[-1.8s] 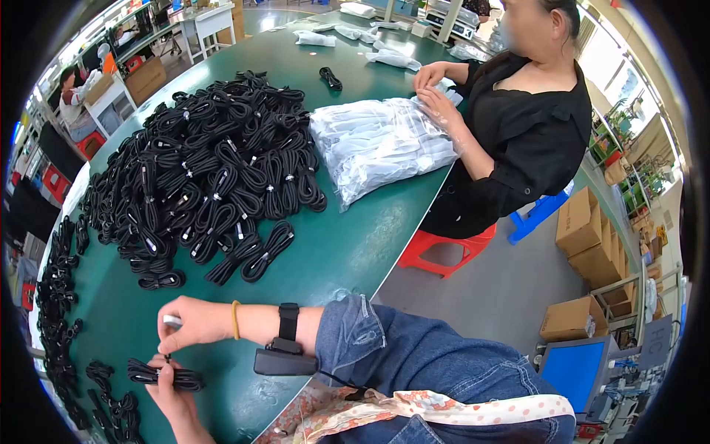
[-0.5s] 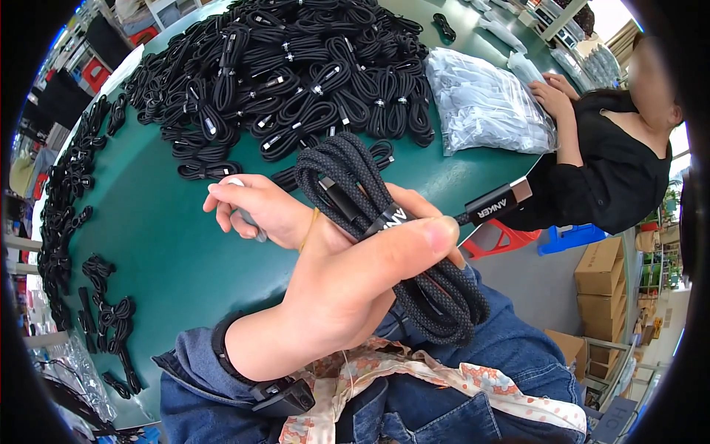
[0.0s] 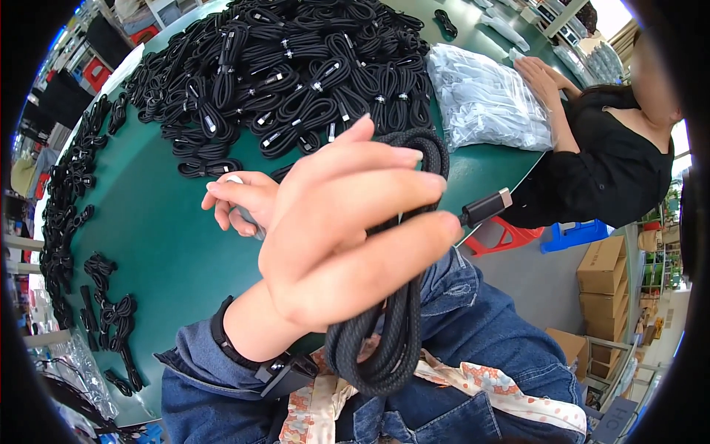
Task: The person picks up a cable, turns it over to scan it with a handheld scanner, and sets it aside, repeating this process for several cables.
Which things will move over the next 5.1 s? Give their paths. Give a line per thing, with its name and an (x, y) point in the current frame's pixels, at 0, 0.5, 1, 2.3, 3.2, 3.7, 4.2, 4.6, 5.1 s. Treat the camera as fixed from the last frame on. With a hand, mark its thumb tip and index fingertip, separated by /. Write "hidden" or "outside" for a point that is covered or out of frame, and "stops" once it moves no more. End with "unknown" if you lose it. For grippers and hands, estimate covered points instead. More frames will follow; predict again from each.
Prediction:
gray and white handheld tool: (245, 208) (240, 213) (243, 212) hidden (249, 211) (249, 212) (246, 210) (243, 229) (235, 237)
coiled black cable: (386, 266) (333, 160) (416, 167) hidden hidden hidden hidden hidden hidden
pair of coiled black cables: (117, 320) (117, 320) (117, 320) (117, 320) (117, 320) (85, 399) (88, 416) (164, 285) (198, 256)
left hand: (430, 232)/(447, 225) (413, 231)/(417, 146) (428, 200)/(423, 114) (261, 69)/(218, 26) (131, 302)/(116, 292) (134, 329)/(123, 310) (134, 322)/(122, 311) (158, 297)/(161, 271) (165, 272)/(194, 242)
right hand: (212, 185)/(210, 208) (205, 191)/(205, 215) (215, 184)/(211, 207) (218, 183)/(215, 204) (226, 190)/(219, 207) (223, 189)/(214, 206) (222, 187)/(213, 204) (214, 218)/(210, 229) (211, 247)/(202, 243)

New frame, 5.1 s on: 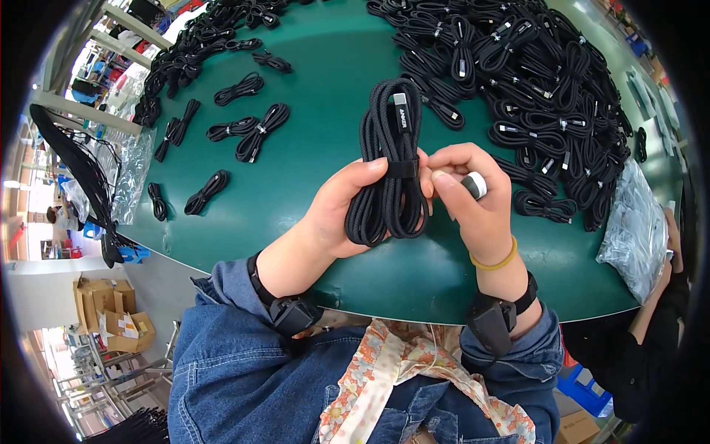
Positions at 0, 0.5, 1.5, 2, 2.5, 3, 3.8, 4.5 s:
gray and white handheld tool: (472, 188) (476, 190) (480, 177) (479, 166) (453, 189) (458, 188) (470, 184) (483, 182)
pair of coiled black cables: (390, 164) (400, 174) (420, 180) (413, 184) (372, 170) (364, 170) (365, 172) (378, 168)
left hand: (374, 155)/(423, 156) (393, 174)/(428, 168) (424, 201)/(427, 176) (402, 166)/(432, 172) (368, 137)/(387, 146) (337, 132)/(383, 138) (292, 121)/(398, 113) (359, 152)/(387, 120)
right hand: (440, 175)/(432, 163) (440, 181)/(434, 167) (460, 165)/(441, 170) (451, 153)/(440, 156) (407, 192)/(412, 155) (437, 173)/(401, 161) (453, 161)/(420, 143) (470, 152)/(456, 135)

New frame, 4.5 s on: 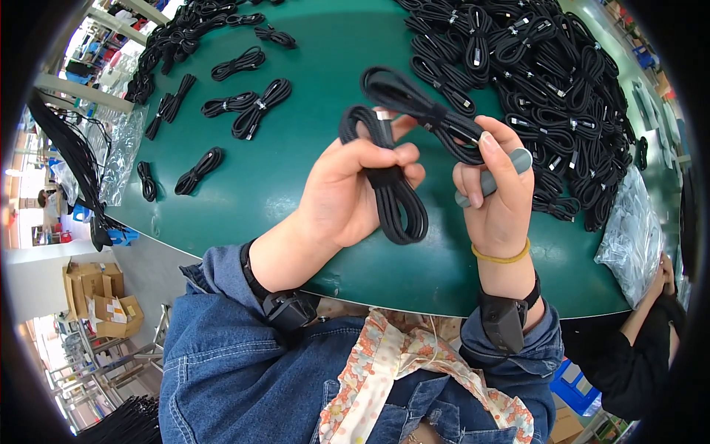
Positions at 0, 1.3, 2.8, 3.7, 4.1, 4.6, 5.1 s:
gray and white handheld tool: (499, 174) (483, 166) (442, 171) (463, 177) (455, 179) stops
pair of coiled black cables: (402, 150) (392, 167) (387, 176) (385, 183) (388, 187) (383, 187) (388, 191)
left hand: (375, 132)/(404, 102) (416, 169)/(424, 133) (421, 169)/(413, 148) (417, 168)/(414, 147) (421, 173)/(416, 154) (418, 169)/(411, 153) (423, 174)/(416, 157)
right hand: (489, 142)/(474, 123) (441, 163)/(445, 157) (437, 157)/(432, 138) (466, 151)/(454, 126) (454, 157)/(444, 136) (449, 158)/(438, 140) (449, 157)/(438, 140)

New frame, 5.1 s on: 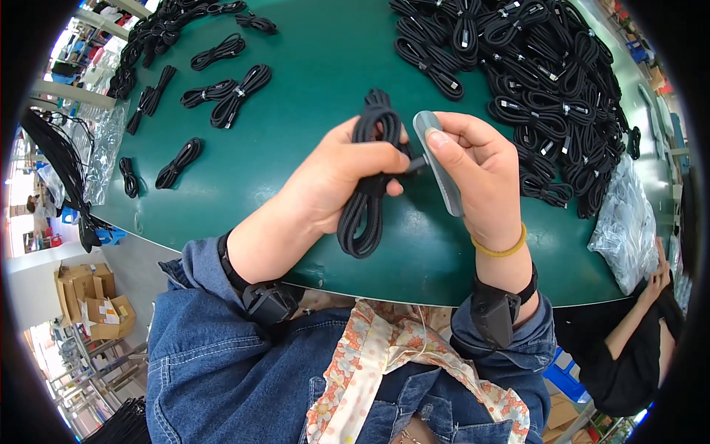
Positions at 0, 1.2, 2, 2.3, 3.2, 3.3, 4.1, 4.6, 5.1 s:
gray and white handheld tool: (438, 163) (441, 114) (437, 93) (448, 104) (445, 104) (439, 103) (441, 140) (453, 167) (458, 175)
pair of coiled black cables: (369, 174) (379, 129) hidden hidden hidden hidden hidden hidden hidden
pair of coiled black cables: (217, 52) (217, 52) (223, 56) (225, 57) (200, 111) (196, 113) (384, 86) (387, 102) (371, 129)
left hand: (407, 155)/(400, 138) (392, 158)/(392, 128) (294, 2)/outside (218, 63)/(212, 49) (195, 138)/(205, 88) (193, 133)/(199, 86) (363, 66)/(373, 52) (377, 72)/(400, 43) (339, 107)/(380, 51)
right hand: (434, 136)/(422, 119) (449, 86)/(438, 90) (430, 94)/(424, 94) (432, 95)/(428, 98) (436, 96)/(429, 99) (434, 96)/(428, 98) (407, 142)/(408, 106) (412, 158)/(425, 118) (403, 189)/(421, 176)

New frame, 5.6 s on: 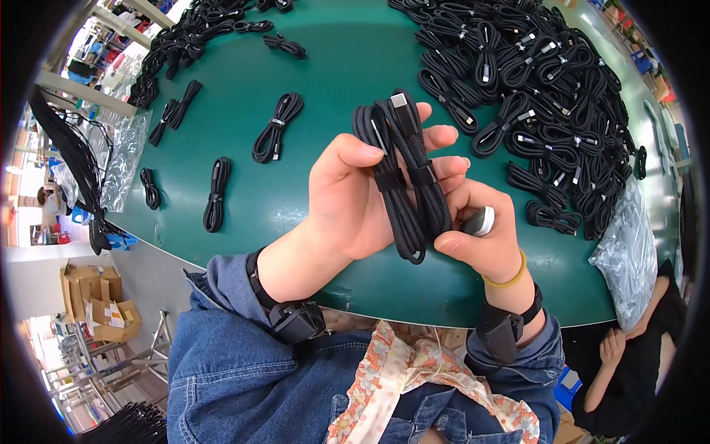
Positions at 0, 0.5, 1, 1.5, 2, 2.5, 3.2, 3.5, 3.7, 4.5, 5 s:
gray and white handheld tool: (478, 222) (473, 228) (470, 231) (477, 248) (475, 171) (466, 164) (454, 155) (465, 159) (463, 160) (473, 167) (503, 187)
pair of coiled black cables: (402, 175) (391, 183) (390, 177) (401, 171) (307, 134) hidden hidden hidden hidden hidden hidden
coiled black cable: (217, 194) (217, 194) (217, 194) (217, 194) (217, 194) (217, 194) (217, 194) (241, 172) (213, 163) (331, 139) (430, 178)
coiled black cable: (277, 127) (277, 127) (277, 127) (277, 127) (277, 127) (277, 127) (277, 127) (277, 127) (277, 127) (356, 136) (481, 185)
left hand: (368, 146)/(425, 102) (338, 144)/(433, 94) (340, 140)/(420, 97) (340, 137)/(411, 98) (255, 118)/(275, 78) unknown
right hand: (428, 247)/(454, 228) (421, 262)/(453, 234) (414, 239)/(453, 222) (419, 232)/(454, 209) (454, 157)/(461, 154) (445, 145)/(450, 141) (440, 157)/(446, 156) (445, 156)/(449, 159) (445, 159)/(449, 164) (449, 158)/(445, 156) (472, 176)/(464, 163)

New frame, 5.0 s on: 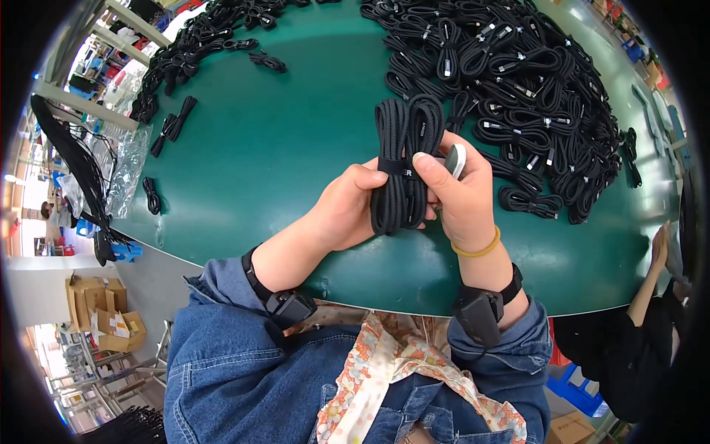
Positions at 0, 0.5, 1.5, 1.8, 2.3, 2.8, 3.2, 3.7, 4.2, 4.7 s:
gray and white handheld tool: (453, 165) (451, 169) (446, 172) (448, 171) (454, 164) (423, 152) (433, 147) (415, 132) (412, 143) (443, 162)
coiled black cable: (389, 166) (373, 181) (333, 186) (318, 163) (316, 154) (386, 167) (309, 135) hidden hidden hidden
coiled black cable: (420, 162) (413, 181) (348, 165) (334, 157) (333, 153) (395, 174) (317, 142) hidden hidden hidden
left hand: (379, 168)/(429, 170) (353, 212)/(439, 182) (307, 205)/(380, 189) (310, 180)/(358, 149) (296, 165)/(333, 159) (379, 198)/(381, 160) (307, 174)/(308, 147) unknown
right hand: (418, 157)/(415, 147) (403, 177)/(426, 165) (424, 168)/(416, 165) (426, 160)/(415, 162) (424, 157)/(415, 159) (388, 158)/(408, 124) (402, 143)/(407, 119) (395, 124)/(396, 118) (390, 144)/(389, 134) (417, 162)/(414, 157)

